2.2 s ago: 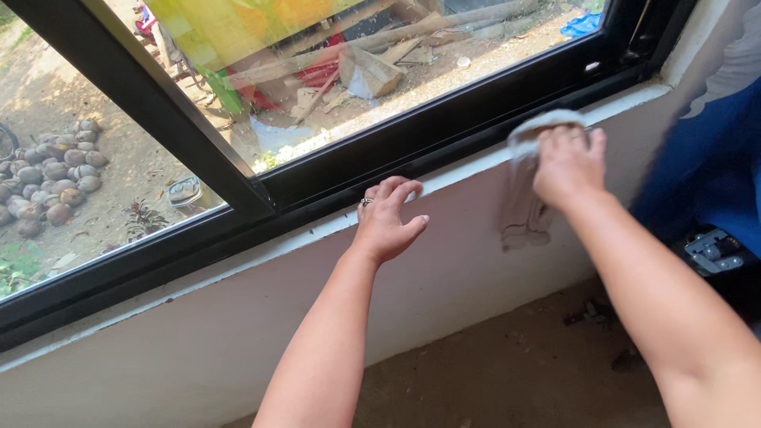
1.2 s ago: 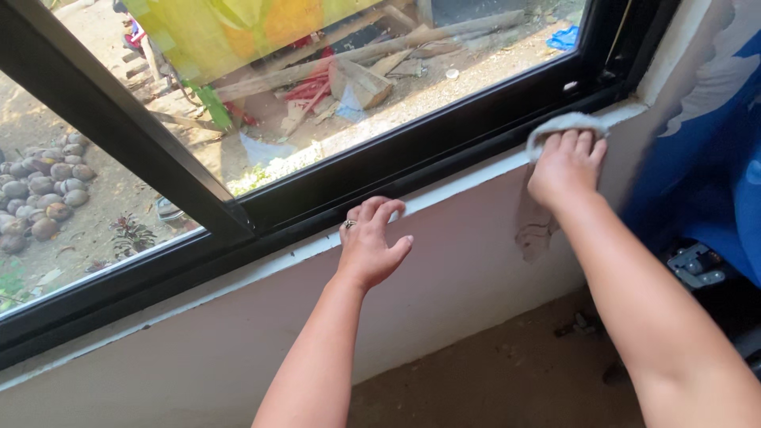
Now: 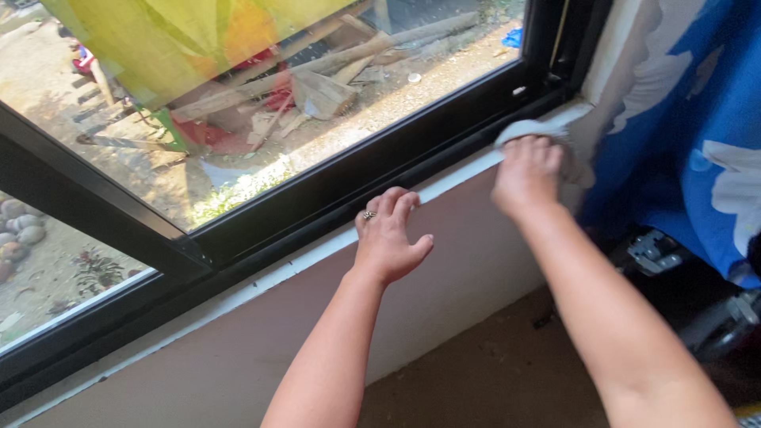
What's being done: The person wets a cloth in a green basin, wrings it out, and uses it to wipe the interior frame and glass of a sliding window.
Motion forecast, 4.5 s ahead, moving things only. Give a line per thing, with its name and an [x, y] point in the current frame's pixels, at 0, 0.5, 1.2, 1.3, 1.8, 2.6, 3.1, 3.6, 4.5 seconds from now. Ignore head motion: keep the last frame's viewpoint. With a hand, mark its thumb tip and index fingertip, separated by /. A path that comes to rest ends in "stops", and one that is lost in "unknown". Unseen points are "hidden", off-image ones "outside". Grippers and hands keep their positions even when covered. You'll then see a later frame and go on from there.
light grey cleaning cloth: [543, 149] [458, 206] [312, 263] [306, 278] [271, 286] [228, 302] [158, 326] [197, 298] [213, 290]
left hand: [425, 244]/[416, 204] [397, 263]/[395, 223] [277, 292]/[267, 262] [253, 298]/[240, 270] [212, 301]/[200, 275] [210, 321]/[179, 284] [88, 293]/[98, 290] [126, 317]/[130, 306] [114, 359]/[98, 332]
right hand: [507, 171]/[516, 139] [440, 206]/[441, 173] [319, 264]/[304, 246] [329, 248]/[313, 236] [289, 264]/[262, 245] [226, 265]/[199, 259] [195, 295]/[198, 281] [199, 324]/[166, 308] [221, 297]/[196, 275]

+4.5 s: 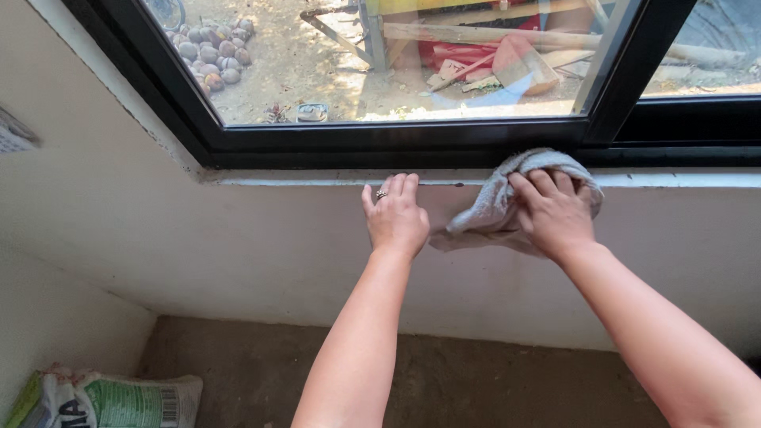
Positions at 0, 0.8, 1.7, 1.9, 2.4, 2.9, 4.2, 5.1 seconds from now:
light grey cleaning cloth: [517, 197] [489, 180] [491, 189] [466, 195] [455, 193] [403, 183] [286, 184] [264, 198]
left hand: [413, 206]/[413, 178] [411, 212]/[408, 183] [412, 213]/[412, 188] [397, 208]/[396, 182] [395, 204]/[399, 185] [355, 199]/[355, 181] [251, 229]/[250, 214] [178, 244]/[177, 227]
right hand: [520, 207]/[512, 177] [444, 200]/[433, 177] [454, 206]/[439, 184] [458, 207]/[436, 182] [432, 202]/[411, 184] [391, 197]/[370, 177] [278, 202]/[262, 179] [261, 196]/[247, 174]

